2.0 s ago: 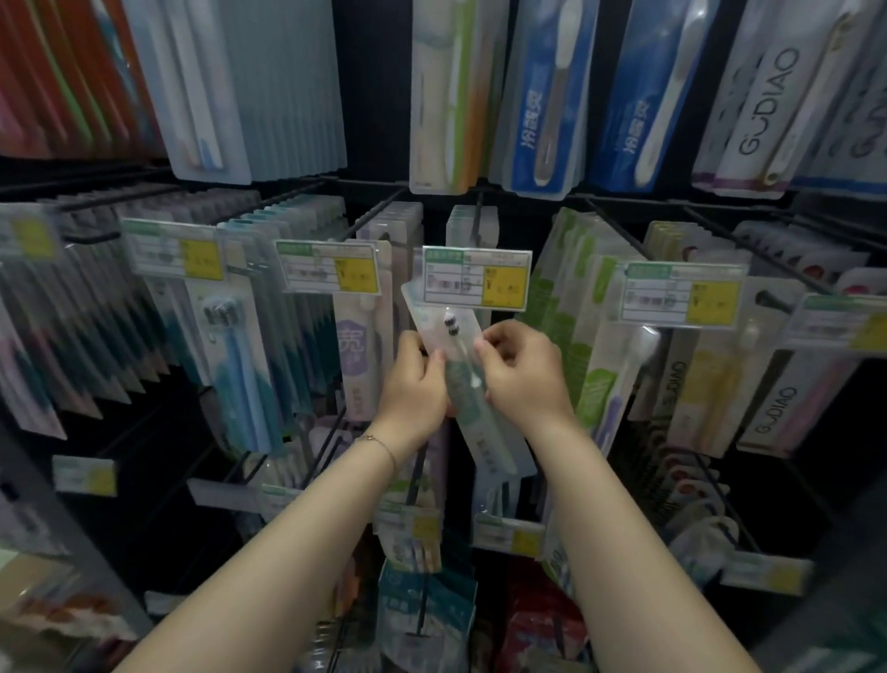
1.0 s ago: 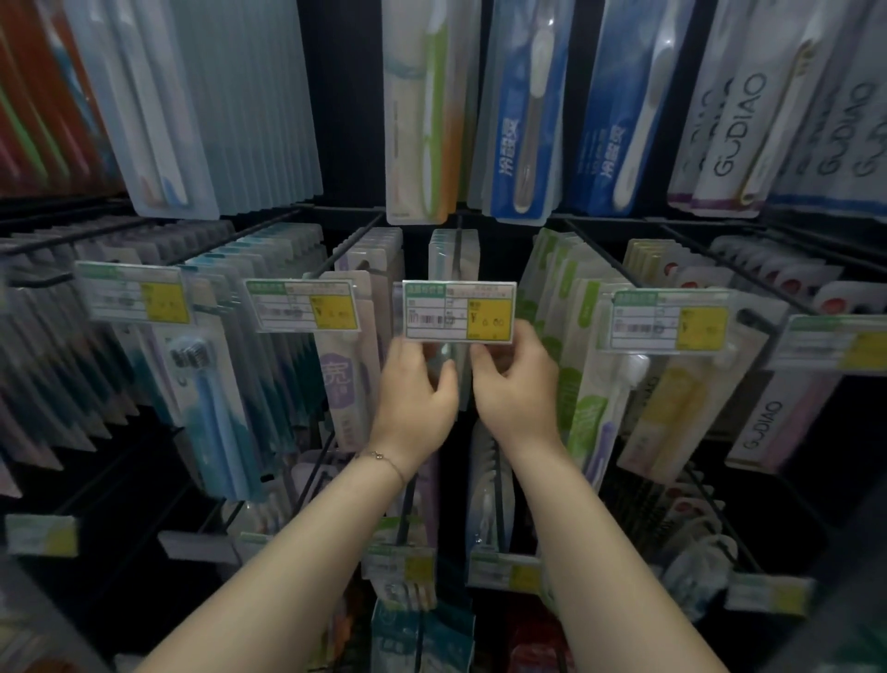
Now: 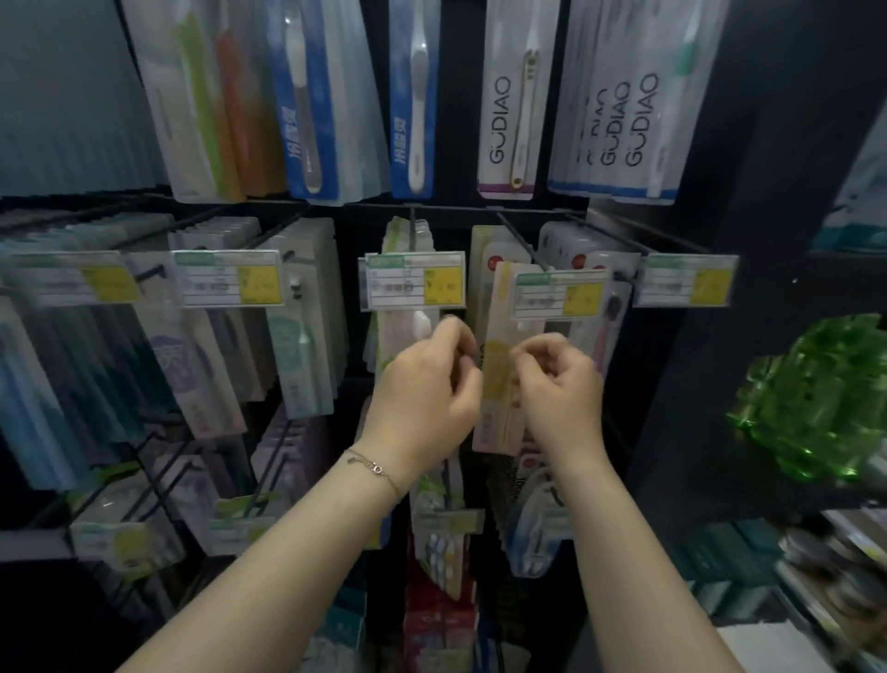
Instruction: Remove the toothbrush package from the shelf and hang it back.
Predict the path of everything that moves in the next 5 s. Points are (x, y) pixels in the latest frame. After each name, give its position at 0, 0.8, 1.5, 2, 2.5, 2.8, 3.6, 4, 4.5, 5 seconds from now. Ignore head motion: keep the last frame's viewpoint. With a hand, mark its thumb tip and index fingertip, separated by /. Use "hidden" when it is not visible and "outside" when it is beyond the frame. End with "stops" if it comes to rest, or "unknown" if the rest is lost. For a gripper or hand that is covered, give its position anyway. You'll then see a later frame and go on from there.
pink and purple toothbrush package: hidden hidden (500, 267) (500, 300) (501, 337) (498, 332) (412, 414) (276, 432) (161, 433) (178, 380)
left hand: (470, 353)/(475, 350) (498, 292)/(486, 281) (479, 286)/(487, 295) unknown
right hand: (515, 345)/(510, 351) (538, 317)/(538, 326) (541, 314)/(542, 322) unknown

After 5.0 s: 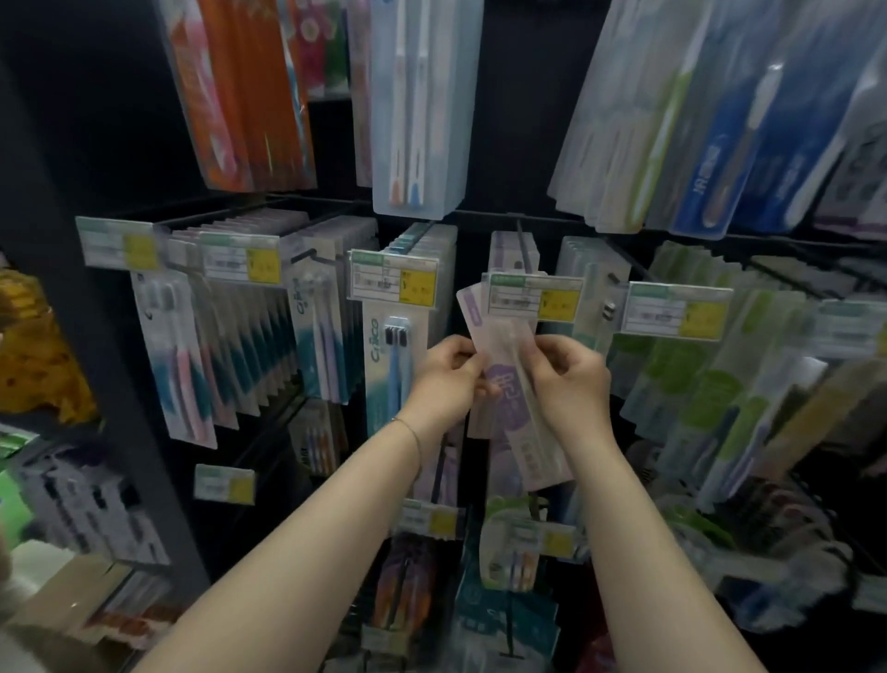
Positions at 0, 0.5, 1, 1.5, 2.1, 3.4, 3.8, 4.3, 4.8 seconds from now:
pink and purple toothbrush package: (516, 386) (525, 376) (508, 362) stops
yellow toothbrush package: (818, 416) (818, 416) (818, 416) (818, 416) (818, 416) (807, 408) (814, 414) (844, 422) (884, 429)
white Gudiao toothbrush package: hidden hidden hidden hidden hidden (827, 337) (815, 342) (811, 347) (820, 354)
left hand: (481, 351)/(489, 356) (498, 333)/(503, 342) (536, 372)/(530, 370) (656, 408)/(646, 409) (826, 423)/(794, 427) (841, 354)/(827, 347) (804, 352)/(801, 357) (805, 356)/(804, 357) (814, 360)/(832, 359)
right hand: (524, 332)/(521, 342) (546, 339)/(537, 346) (568, 359)/(566, 357) (676, 389)/(673, 395) (849, 409)/(844, 419) (853, 361)/(829, 360) (865, 366)/(838, 357) (884, 367)/(870, 358) outside

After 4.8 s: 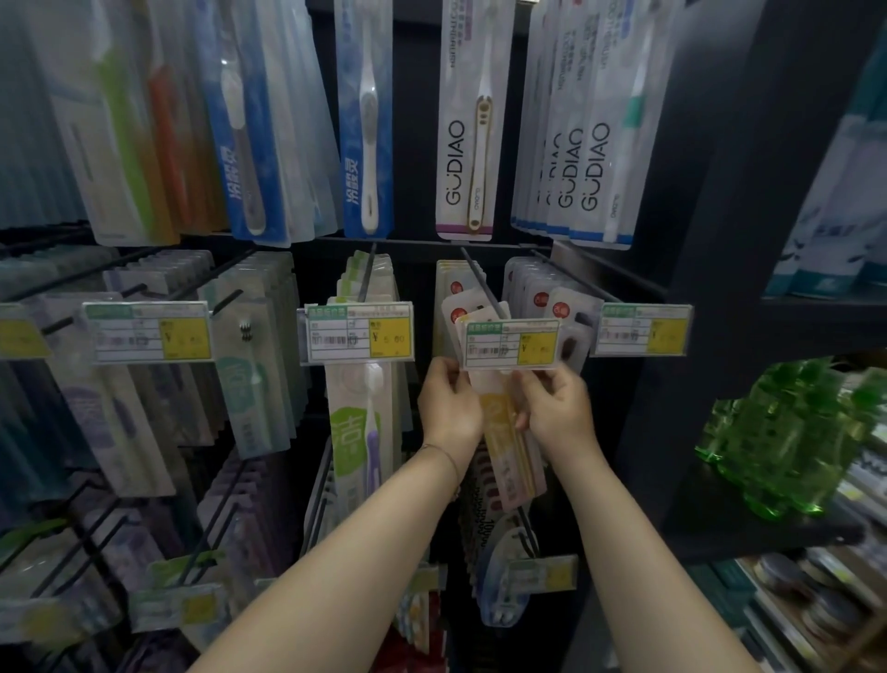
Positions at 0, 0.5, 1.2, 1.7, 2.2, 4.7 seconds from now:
yellow toothbrush package: (507, 420) (501, 426) (511, 410) (444, 387) (444, 387) (487, 377)
white Gudiao toothbrush package: (467, 354) (463, 356) (453, 415) (476, 441) (566, 457) (573, 374)
white Gudiao toothbrush package: hidden hidden (456, 305) (456, 305) (456, 305) (440, 363)
left hand: (468, 360)/(472, 358) (456, 353)/(463, 349) (435, 407)/(438, 422) (457, 443)/(459, 456) (541, 405)/(548, 414) (459, 375)/(436, 343)
right hand: (517, 361)/(509, 356) (513, 359)/(502, 356) (522, 357)/(516, 356) (524, 384)/(510, 383) (587, 395)/(583, 397) (471, 367)/(476, 371)

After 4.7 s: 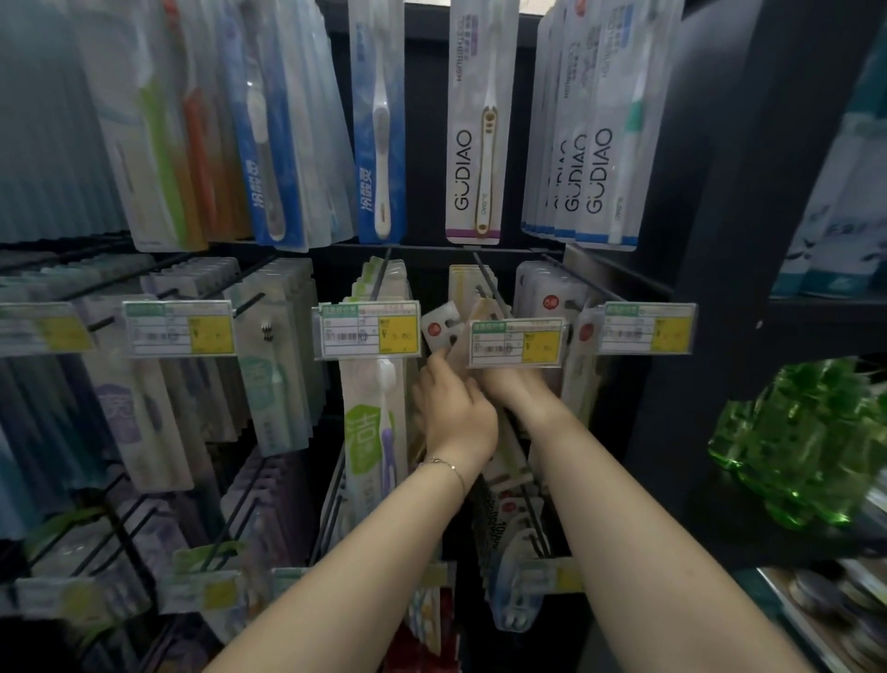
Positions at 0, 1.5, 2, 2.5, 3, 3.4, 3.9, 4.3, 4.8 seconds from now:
yellow toothbrush package: (496, 377) (481, 403) (481, 403) (481, 403) (481, 403) (481, 403) (481, 403) hidden hidden
white Gudiao toothbrush package: (450, 364) (577, 414) (574, 399) (584, 416) (584, 416) (584, 416) hidden hidden hidden
left hand: (468, 374)/(447, 344) (568, 386)/(568, 398) (570, 403)/(563, 388) (503, 450)/(501, 446) (324, 509)/(324, 507) (173, 571)/(176, 571) (19, 649)/(25, 646) outside outside
right hand: (482, 368)/(486, 371) (620, 392)/(609, 379) (602, 423)/(602, 410) (521, 445)/(515, 443) (394, 489)/(390, 481) (257, 545)/(255, 535) (72, 616)/(77, 605) outside outside

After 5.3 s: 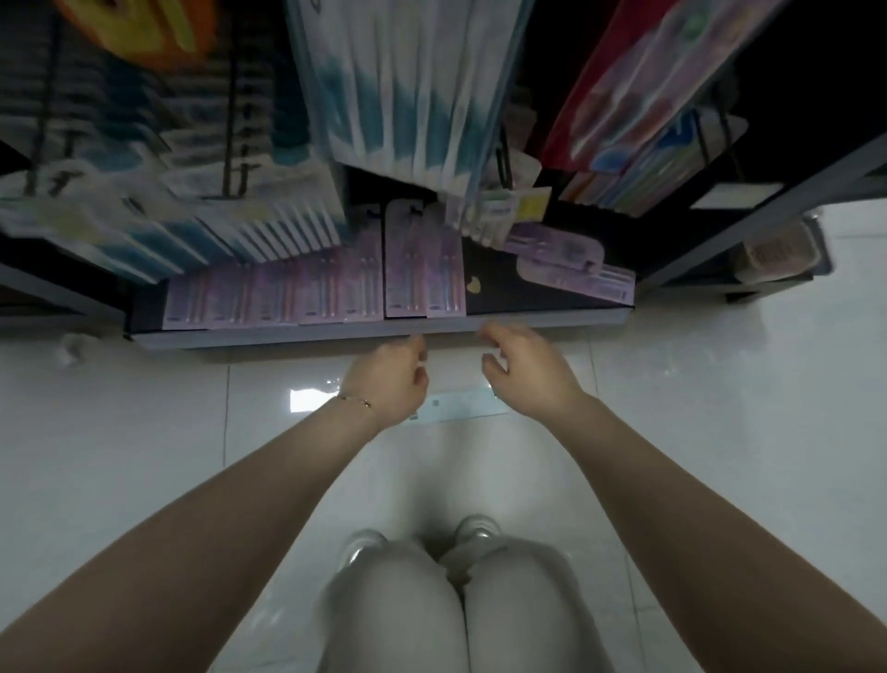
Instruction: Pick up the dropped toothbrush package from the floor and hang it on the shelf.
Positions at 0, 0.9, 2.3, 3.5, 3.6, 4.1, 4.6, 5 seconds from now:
left hand: (419, 364)/(420, 351) (406, 417)/(417, 388) unknown
right hand: (487, 351)/(479, 327) (473, 410)/(458, 386) unknown

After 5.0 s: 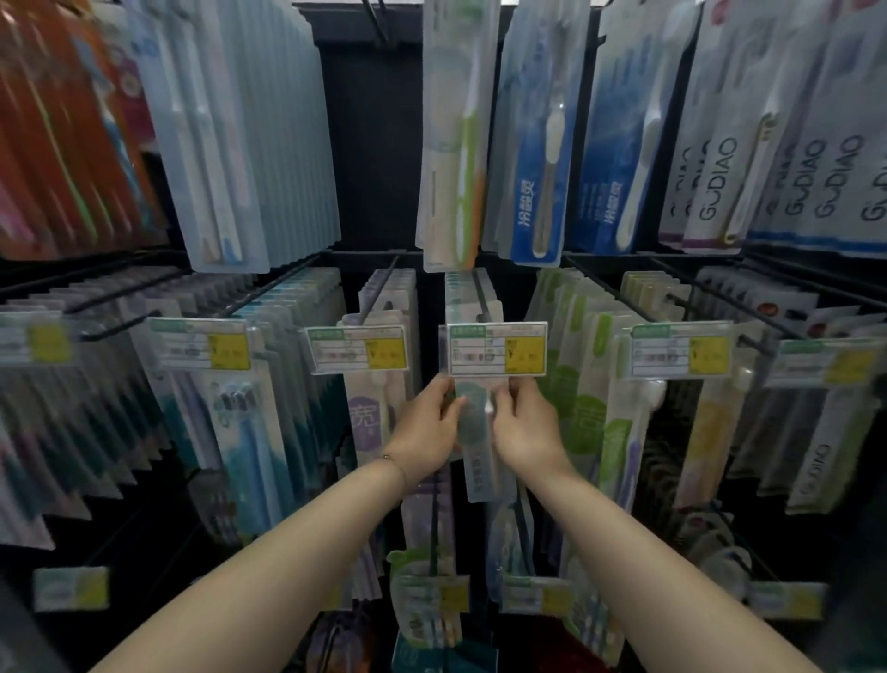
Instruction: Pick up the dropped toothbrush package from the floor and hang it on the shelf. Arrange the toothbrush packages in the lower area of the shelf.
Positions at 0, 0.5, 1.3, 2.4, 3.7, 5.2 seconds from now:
mint green toothbrush package: (478, 416) (468, 392) (468, 392) (468, 392) hidden hidden
green and white All-fix toothbrush multipack: (289, 566) (289, 566) (289, 566) (289, 566) (280, 578) (195, 552)
left hand: (465, 390)/(474, 388) (460, 434)/(445, 422) (277, 499)/(270, 502) (172, 659)/(158, 664) (265, 554)/(270, 557) (193, 572)/(203, 570)
right hand: (502, 377)/(493, 384) (485, 402)/(502, 386) (323, 483)/(332, 465) (187, 635)/(199, 631) (282, 571)/(296, 555) (210, 545)/(220, 524)

